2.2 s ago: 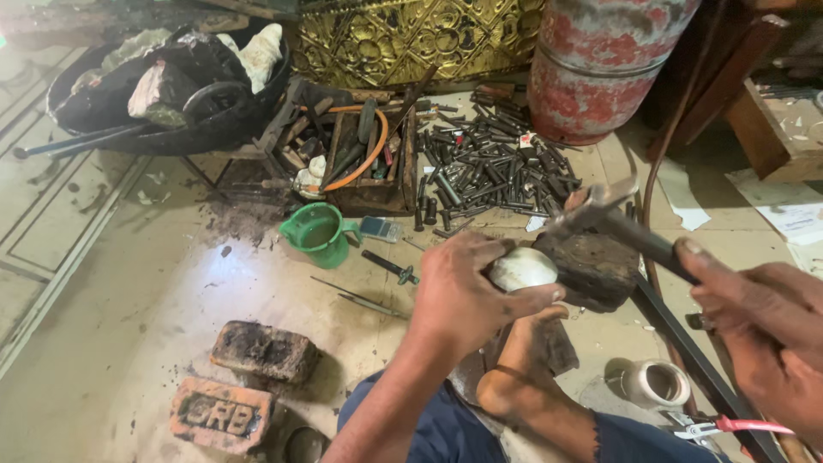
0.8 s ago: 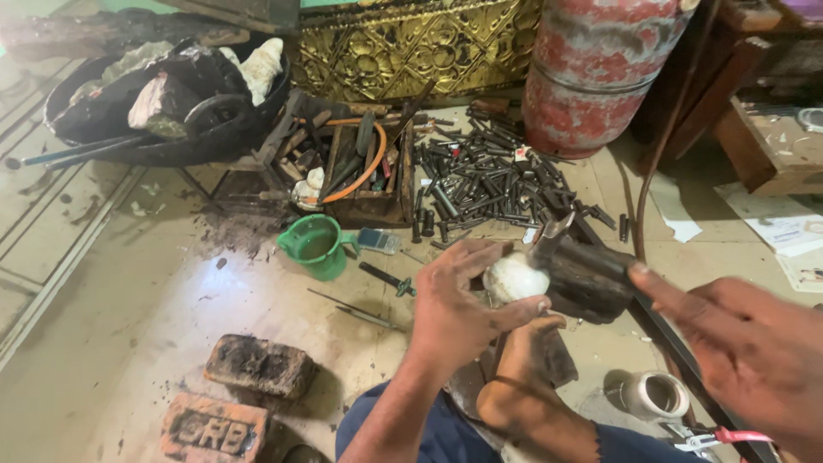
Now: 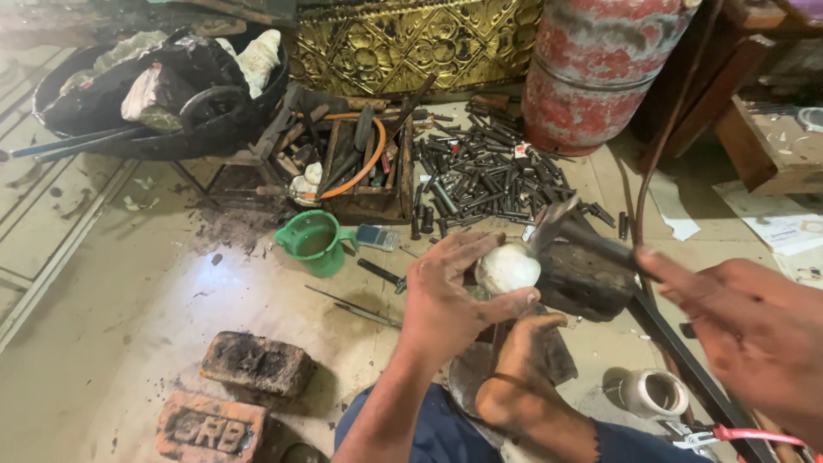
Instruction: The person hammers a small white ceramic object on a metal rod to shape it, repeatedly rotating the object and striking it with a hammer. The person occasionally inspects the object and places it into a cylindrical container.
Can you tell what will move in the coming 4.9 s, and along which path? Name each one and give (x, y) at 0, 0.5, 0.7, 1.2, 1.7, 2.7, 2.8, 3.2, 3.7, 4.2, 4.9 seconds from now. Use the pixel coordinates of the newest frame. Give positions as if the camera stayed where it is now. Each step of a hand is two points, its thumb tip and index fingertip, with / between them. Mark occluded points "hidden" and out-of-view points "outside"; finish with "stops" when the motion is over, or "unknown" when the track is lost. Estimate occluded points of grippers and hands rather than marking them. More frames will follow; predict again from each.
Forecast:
small white rounded bowl-shaped object: (509, 269) (495, 253) (466, 244) (433, 268) (436, 245) (459, 262) stops
steel hammer with dark handle: (607, 250) (692, 280) (653, 393) outside (714, 302) (537, 230) (530, 229) (532, 211) (553, 206) stops
left hand: (531, 295)/(496, 239) (510, 261)/(482, 228) (480, 251)/(462, 219) (445, 279)/(427, 243) (442, 269)/(424, 223) (457, 295)/(458, 231) (455, 295)/(458, 231) (451, 301)/(440, 196) (451, 290)/(454, 211) (456, 285)/(460, 236) (480, 286)/(448, 235)
right hand: (680, 307)/(656, 256) (730, 345)/(721, 312) (695, 447)/(685, 419) outside (705, 370)/(705, 328) (614, 256)/(580, 221) (610, 258)/(576, 222) (598, 250)/(564, 209) (624, 253)/(585, 231) (604, 256)/(582, 215) (617, 250)/(578, 220)

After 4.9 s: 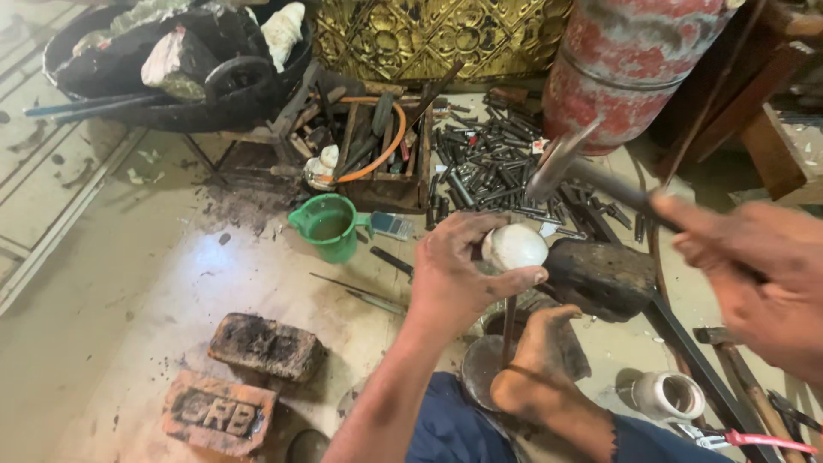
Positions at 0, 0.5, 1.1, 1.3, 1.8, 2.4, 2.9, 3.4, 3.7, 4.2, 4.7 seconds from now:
steel hammer with dark handle: (620, 193) (621, 196) (627, 187) (632, 188) (605, 190) (596, 221) (591, 232) (595, 229) (598, 220) (587, 223) (602, 214)
left hand: (541, 277)/(505, 223) (544, 283)/(499, 201) (541, 288)/(498, 201) (546, 283)/(495, 194) (538, 280)/(490, 196) (523, 283)/(496, 196) (524, 279)/(491, 214) (542, 269)/(507, 214) (542, 263)/(497, 222) (548, 263)/(516, 221) (550, 261)/(505, 217)
right hand: (690, 247)/(648, 214) (685, 249)/(671, 244) (683, 254)/(656, 209) (693, 263)/(657, 219) (676, 264)/(638, 221) (667, 258)/(643, 225) (669, 283)/(645, 262) (672, 283)/(646, 237) (679, 274)/(646, 232) stops

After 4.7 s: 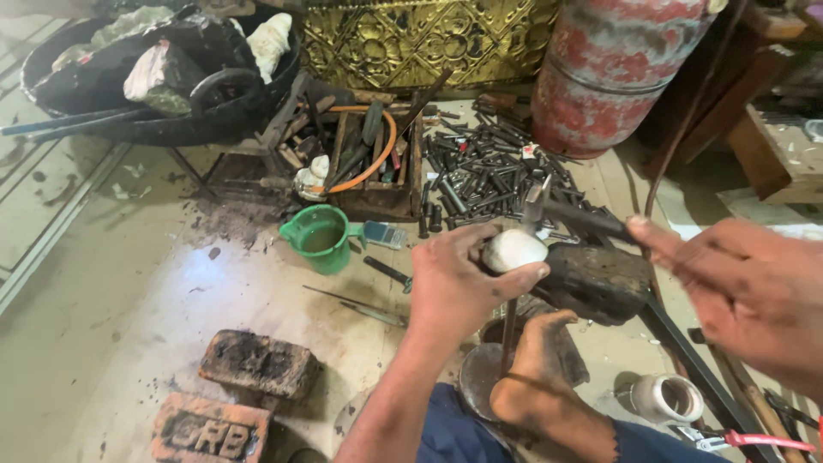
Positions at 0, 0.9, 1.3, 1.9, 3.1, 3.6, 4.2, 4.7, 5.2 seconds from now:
steel hammer with dark handle: (595, 223) (605, 214) (620, 207) (597, 242) (638, 203) (633, 199) (598, 245) (605, 227) (607, 220)
left hand: (546, 273)/(498, 228) (537, 273)/(510, 235) (531, 271)/(499, 230) (543, 269)/(497, 230) (496, 282)/(519, 230) (499, 289)/(513, 208) (541, 286)/(497, 227) (556, 268)/(507, 220) (561, 279)/(492, 212)
right hand: (680, 280)/(644, 236) (666, 273)/(642, 231) (680, 265)/(647, 234) (684, 289)/(640, 244) (700, 234)/(697, 265) (692, 252)/(681, 212) (664, 288)/(637, 244) (658, 253)/(656, 240) (683, 255)/(660, 230)

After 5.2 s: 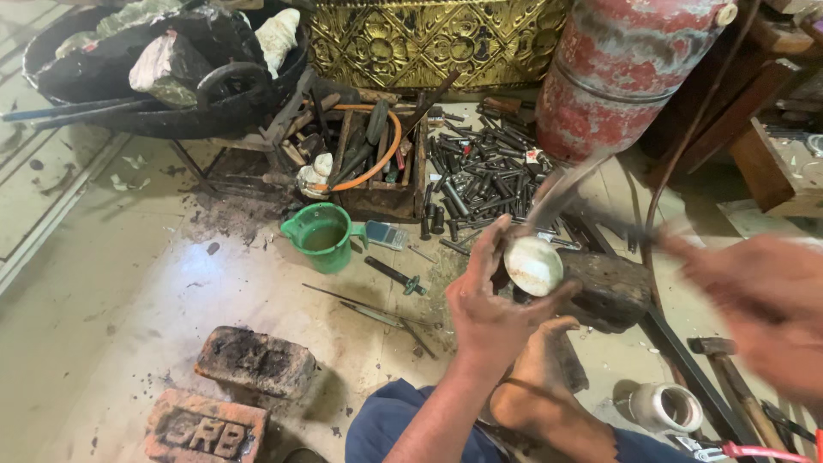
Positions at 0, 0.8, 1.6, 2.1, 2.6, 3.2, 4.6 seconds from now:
steel hammer with dark handle: (621, 228) (599, 244) (600, 241) (600, 244) (598, 239) (636, 195) (601, 231)
left hand: (572, 286)/(505, 216) (568, 286)/(515, 217) (569, 290)/(505, 210) (572, 288)/(508, 208) (574, 284)/(510, 208) (572, 286)/(523, 213) (571, 273)/(515, 224)
right hand: (698, 266)/(675, 240) (691, 289)/(637, 258) (675, 277)/(650, 233) (673, 296)/(654, 253) (673, 284)/(649, 244) (707, 257)/(678, 209) (688, 288)/(653, 240)

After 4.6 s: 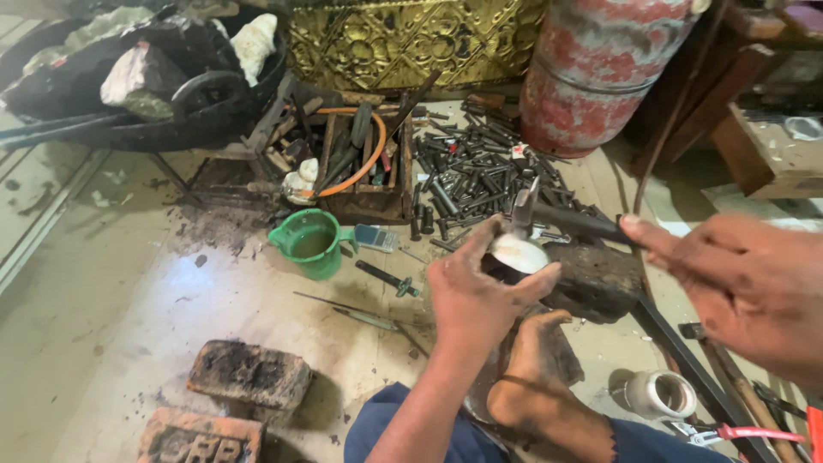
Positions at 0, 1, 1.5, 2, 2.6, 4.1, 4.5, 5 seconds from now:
steel hammer with dark handle: (585, 225) (590, 229) (587, 228) (595, 225) (643, 192) (626, 203) (593, 227) (590, 227)
left hand: (557, 269)/(500, 222) (546, 262)/(510, 227) (536, 261)/(505, 227) (547, 279)/(506, 215) (541, 279)/(505, 219) (529, 288)/(510, 221) (522, 282)/(507, 220) (507, 297)/(516, 219)
right hand: (673, 277)/(637, 232) (679, 281)/(633, 237) (680, 291)/(641, 247) (676, 272)/(649, 233) (678, 260)/(669, 242) (696, 276)/(681, 239) (679, 274)/(658, 234) (672, 277)/(636, 235)

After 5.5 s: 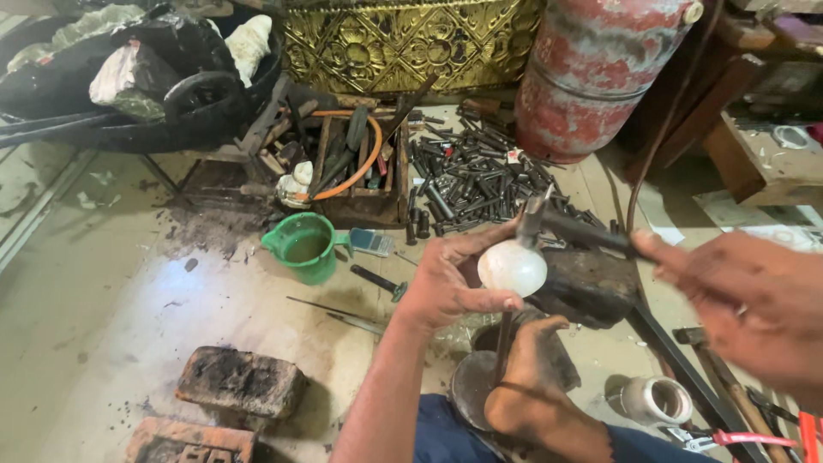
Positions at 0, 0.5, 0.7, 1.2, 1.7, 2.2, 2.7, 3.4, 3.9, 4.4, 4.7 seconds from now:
small white rounded bowl-shaped object: (512, 268) (514, 263) (513, 265) (420, 299) outside outside outside (490, 377) (512, 258) (518, 261) (521, 260)
steel hammer with dark handle: (594, 237) (604, 232) (600, 236) outside outside outside outside outside (693, 357) (615, 210) (602, 213)
left hand: (517, 305)/(520, 225) (517, 301)/(525, 219) (514, 305)/(524, 224) (422, 323)/(400, 249) outside/(560, 426) outside/(563, 439) outside/(542, 449) (511, 416)/(475, 339) (521, 287)/(509, 225) (524, 294)/(513, 224) (528, 296)/(505, 203)
right hand: (689, 280)/(653, 241) (680, 283)/(643, 238) (691, 283)/(677, 245) outside/(650, 444) outside outside outside outside/(573, 454) (701, 370)/(692, 325) (681, 255)/(620, 217) (655, 260)/(618, 220)

